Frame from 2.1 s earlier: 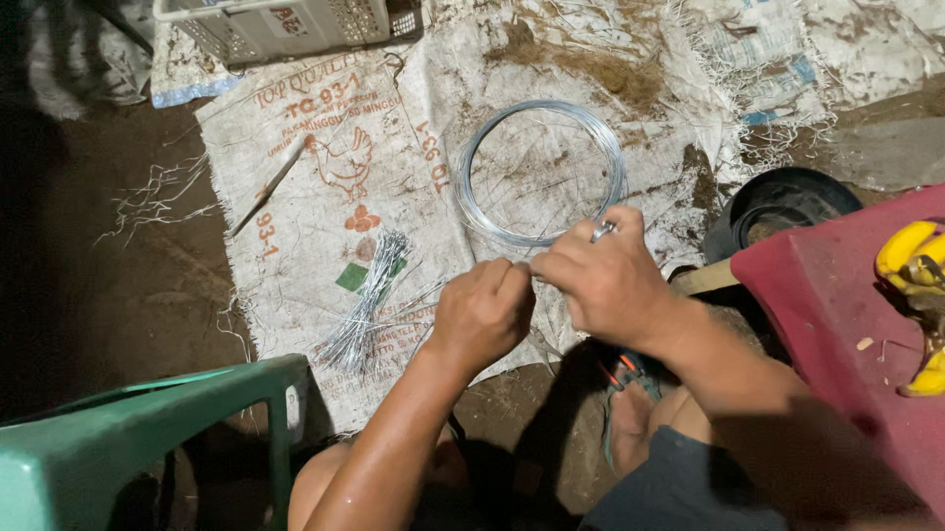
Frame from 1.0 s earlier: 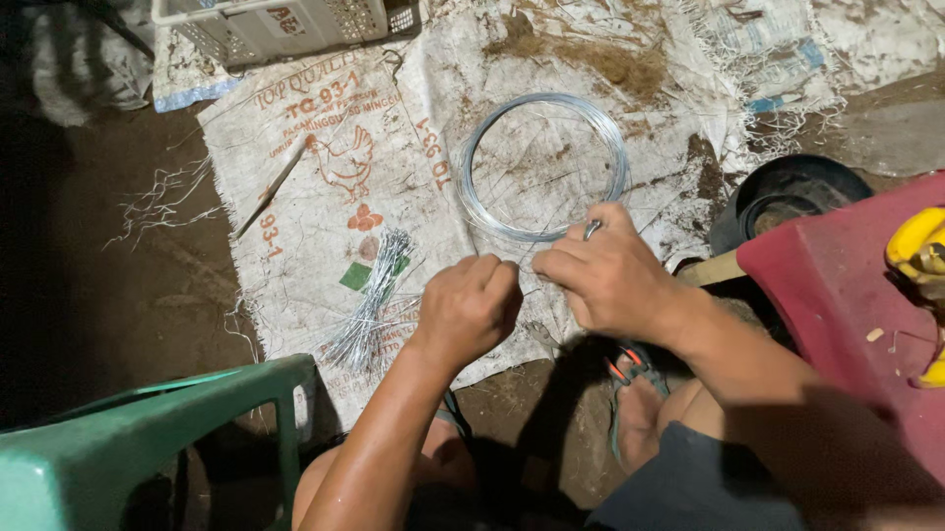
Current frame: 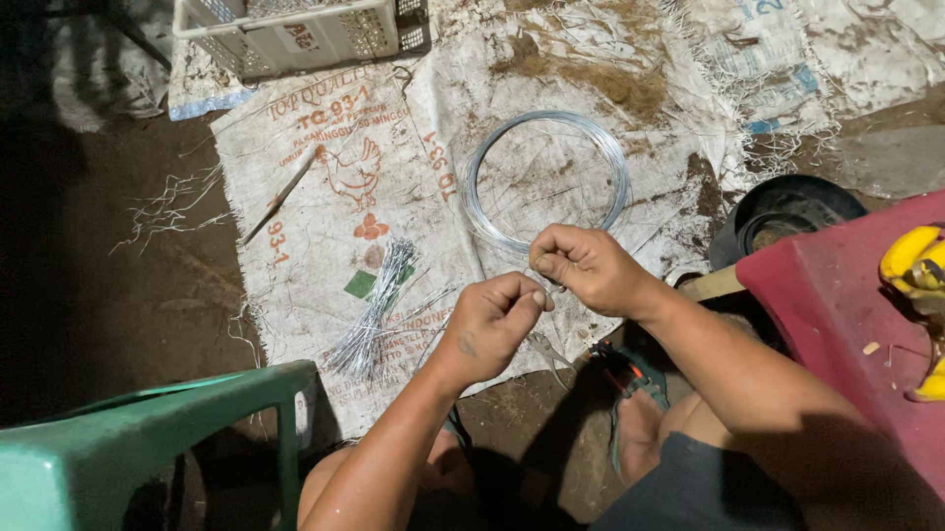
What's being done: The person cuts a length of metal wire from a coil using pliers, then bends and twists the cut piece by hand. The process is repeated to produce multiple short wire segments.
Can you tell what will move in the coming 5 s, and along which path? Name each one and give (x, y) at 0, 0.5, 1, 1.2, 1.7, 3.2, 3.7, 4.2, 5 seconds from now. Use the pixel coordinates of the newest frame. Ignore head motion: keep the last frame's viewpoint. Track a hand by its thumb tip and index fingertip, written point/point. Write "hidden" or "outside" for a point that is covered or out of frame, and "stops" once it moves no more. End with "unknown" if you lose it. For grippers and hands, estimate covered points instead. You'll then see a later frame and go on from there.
thin twisted wire piece: (543, 286) (517, 276) (530, 282) (526, 276) (514, 284) (504, 287) (525, 289) (512, 278) (523, 294)
left hand: (537, 300)/(547, 308) (512, 276)/(504, 277) (527, 305)/(517, 304) (527, 313)/(525, 309) (503, 287)/(499, 282) (494, 280)/(494, 275) (519, 303)/(512, 309) (508, 283)/(508, 279) (517, 310)/(521, 309)
right hand: (538, 263)/(539, 267) (525, 278)/(520, 286) (551, 278)/(539, 276) (538, 273)/(538, 271) (530, 291)/(527, 290) (516, 291)/(518, 294) (535, 285)/(543, 281) (522, 280)/(519, 280) (534, 297)/(537, 289)

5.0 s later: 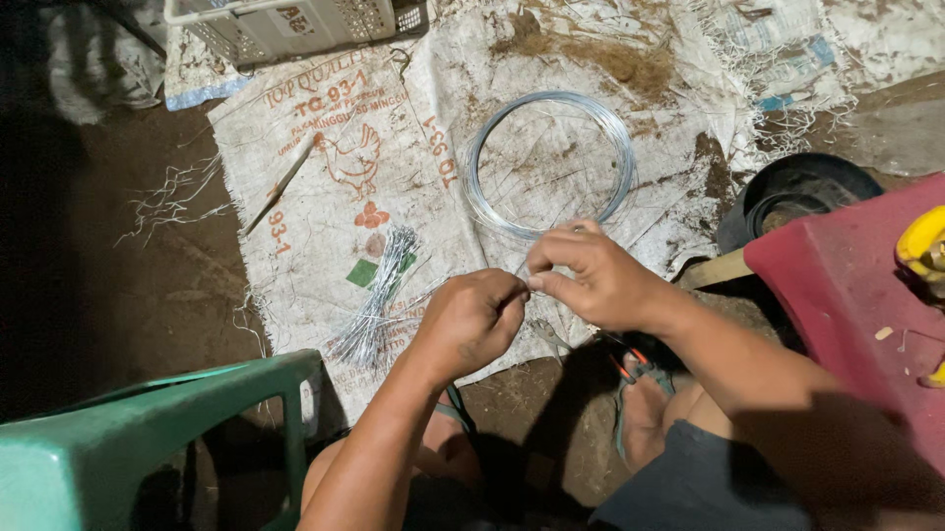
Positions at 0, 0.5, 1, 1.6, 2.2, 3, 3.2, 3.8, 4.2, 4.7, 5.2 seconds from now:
left hand: (519, 299)/(523, 298) (522, 300)/(522, 298) (516, 285)/(517, 251) (515, 270)/(515, 262) (519, 289)/(520, 287) (513, 275)/(508, 293) (511, 266)/(508, 293) (520, 285)/(521, 274) (521, 280)/(525, 298) (534, 292)/(534, 279) (530, 286)/(530, 297)
right hand: (536, 285)/(540, 278) (535, 268)/(533, 277) (543, 259)/(537, 267) (531, 268)/(533, 269) (531, 277)/(531, 280) (521, 293)/(521, 289) (522, 288)/(524, 288) (536, 278)/(537, 279) (537, 283)/(538, 282) (541, 274)/(547, 282) (537, 288)/(538, 284)

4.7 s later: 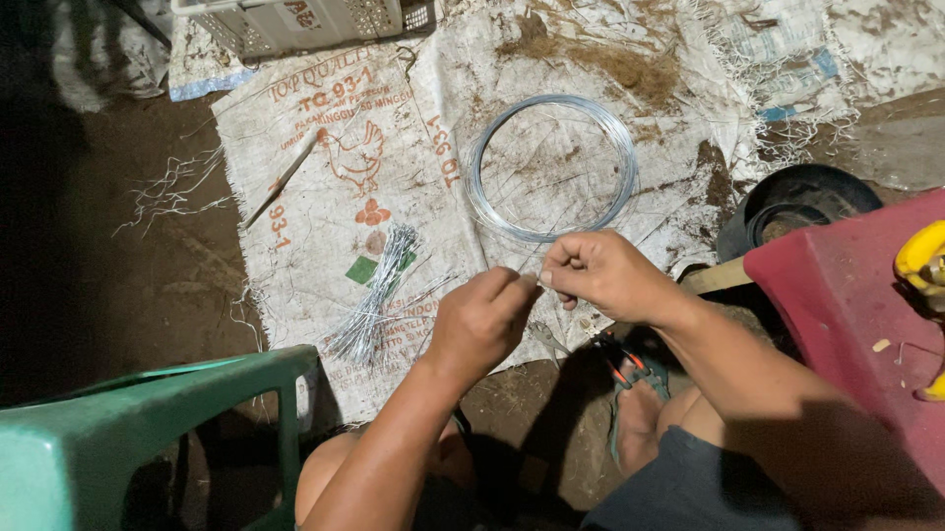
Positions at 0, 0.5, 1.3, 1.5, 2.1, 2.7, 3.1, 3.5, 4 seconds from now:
thin twisted wire piece: (539, 282) (533, 291) (558, 283) (551, 269) (513, 266) (483, 277) (451, 290) (478, 283) (422, 229)
left hand: (536, 295)/(537, 282) (532, 289)/(531, 300) (552, 284)/(559, 288) (545, 279)/(553, 278) (496, 245)/(498, 236) (435, 209)/(441, 216) (359, 192)/(366, 198) (414, 211)/(436, 210) (400, 204)/(428, 211)
right hand: (543, 278)/(548, 285) (539, 292)/(540, 288) (564, 273)/(564, 271) (559, 247)/(556, 253) (535, 264)/(526, 265) (509, 295)/(498, 305) (499, 333)/(493, 349) (500, 310)/(500, 324) (582, 310)/(597, 291)

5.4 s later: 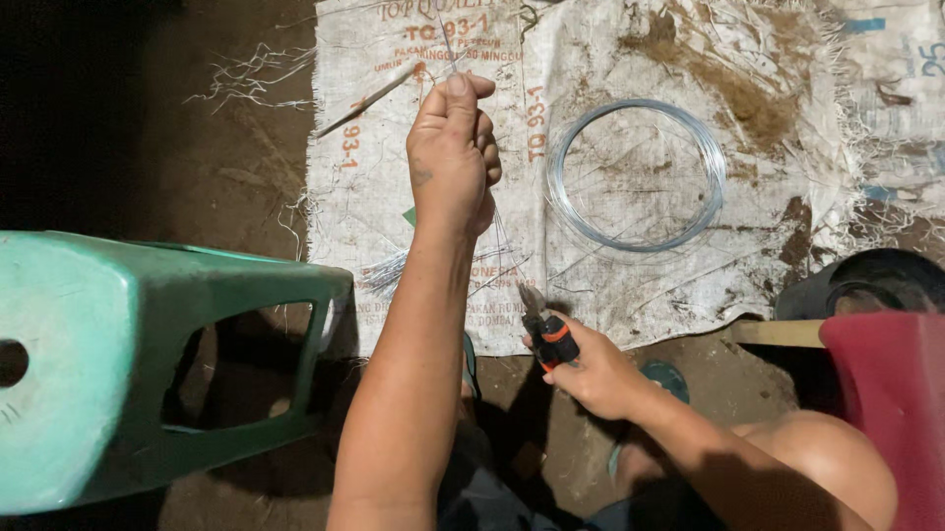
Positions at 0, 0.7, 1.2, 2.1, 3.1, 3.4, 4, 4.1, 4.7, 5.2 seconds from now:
thin twisted wire piece: (470, 125) (478, 131) (482, 129) (504, 127) (494, 126) (498, 126) stops
left hand: (455, 76)/(485, 96) (466, 82)/(492, 101) (470, 79)/(497, 100) (501, 84)/(533, 105) (488, 81)/(520, 99) (491, 81)/(522, 100) (491, 83)/(522, 102) stops
right hand: (552, 372)/(533, 340) (560, 365)/(540, 344) (561, 368)/(540, 345) (561, 369)/(540, 340) (557, 361)/(541, 319) (561, 365)/(541, 328) (561, 365)/(543, 344) stops

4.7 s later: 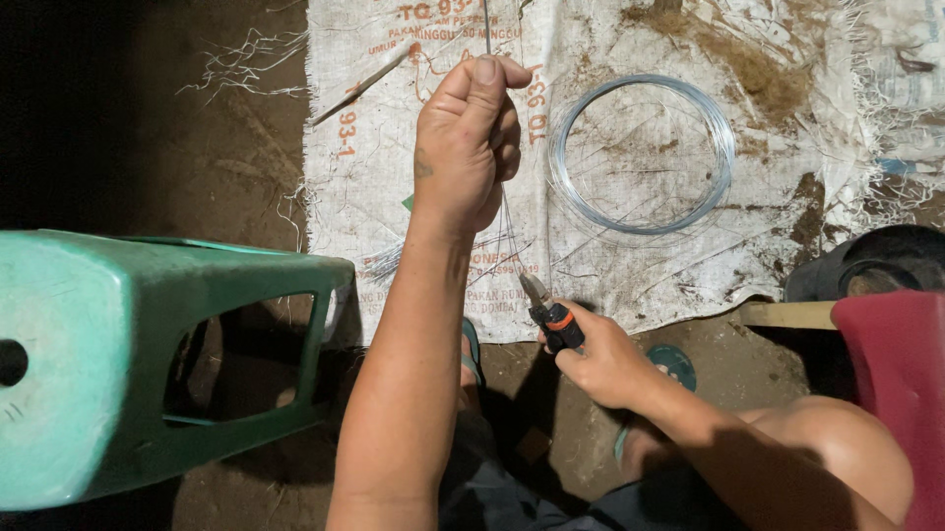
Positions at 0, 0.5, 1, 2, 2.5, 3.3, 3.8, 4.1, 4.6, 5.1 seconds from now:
thin twisted wire piece: (495, 111) (492, 111) (480, 105) (708, 191) (687, 212) (641, 193) (593, 158) (569, 159) (587, 157) (608, 174)
orange and black cutters: (554, 319) (554, 321) (582, 305) (647, 361) stops
grey metal pliers: hidden hidden hidden (655, 328) (655, 328) hidden hidden hidden (627, 217) (626, 220)
left hand: (486, 62)/(521, 79) (483, 64)/(518, 81) (473, 74)/(504, 94) (634, 215)/(628, 212) (671, 219)/(677, 200) (626, 200)/(629, 188) (587, 160)/(591, 159) (567, 160)/(576, 165) (587, 159)/(588, 152) (607, 180)/(602, 176)
right hand: (564, 352)/(544, 331) (559, 351)/(549, 331) (586, 331)/(591, 309) (830, 182)/(809, 156) (726, 207)/(719, 209) (707, 197)/(706, 210) (583, 341)/(601, 333) (589, 342)/(601, 340) (614, 249)/(601, 221) (618, 273)/(598, 226)

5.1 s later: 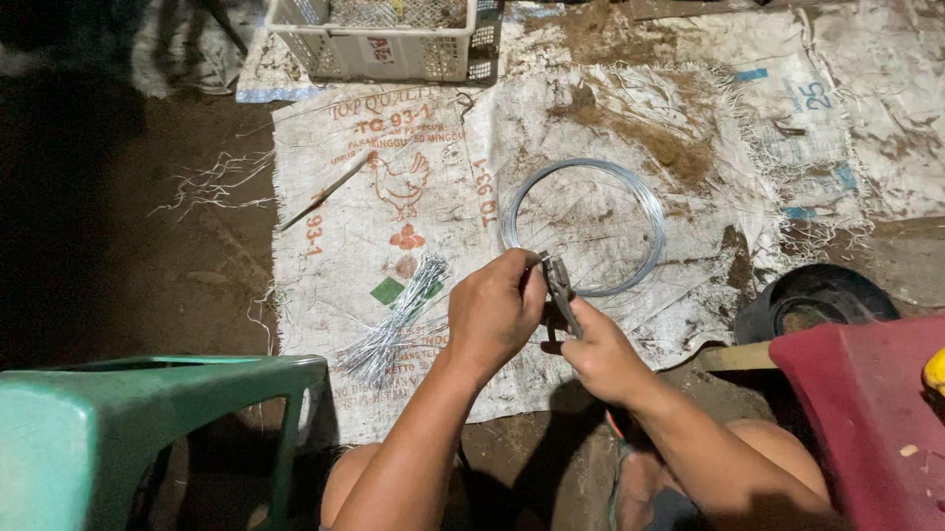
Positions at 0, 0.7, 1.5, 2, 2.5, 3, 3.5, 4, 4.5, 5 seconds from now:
thin twisted wire piece: (539, 263) (562, 299) (565, 308) (564, 295) (564, 296) (567, 298) (557, 298) (554, 295) (548, 292) (547, 283)
grey metal pliers: (564, 298) (584, 303) (590, 304) (584, 298) (586, 296) (586, 298) (582, 301) (583, 298) (579, 296) (579, 289)
left hand: (539, 268)/(535, 264) (554, 303)/(558, 317) (559, 308)/(563, 317) (561, 299)/(563, 303) (563, 300)/(564, 299) (566, 303)/(568, 301) (557, 304)/(557, 300) (550, 297)/(556, 309) (547, 296)/(553, 307) (545, 285)/(548, 287)
right hand: (567, 344)/(543, 302) (599, 328)/(587, 262) (600, 314)/(586, 264) (583, 303)/(585, 255) (581, 298)/(590, 253) (572, 301)/(587, 256) (577, 301)/(571, 267) (594, 314)/(581, 256) (596, 309)/(574, 262) (601, 302)/(581, 249)

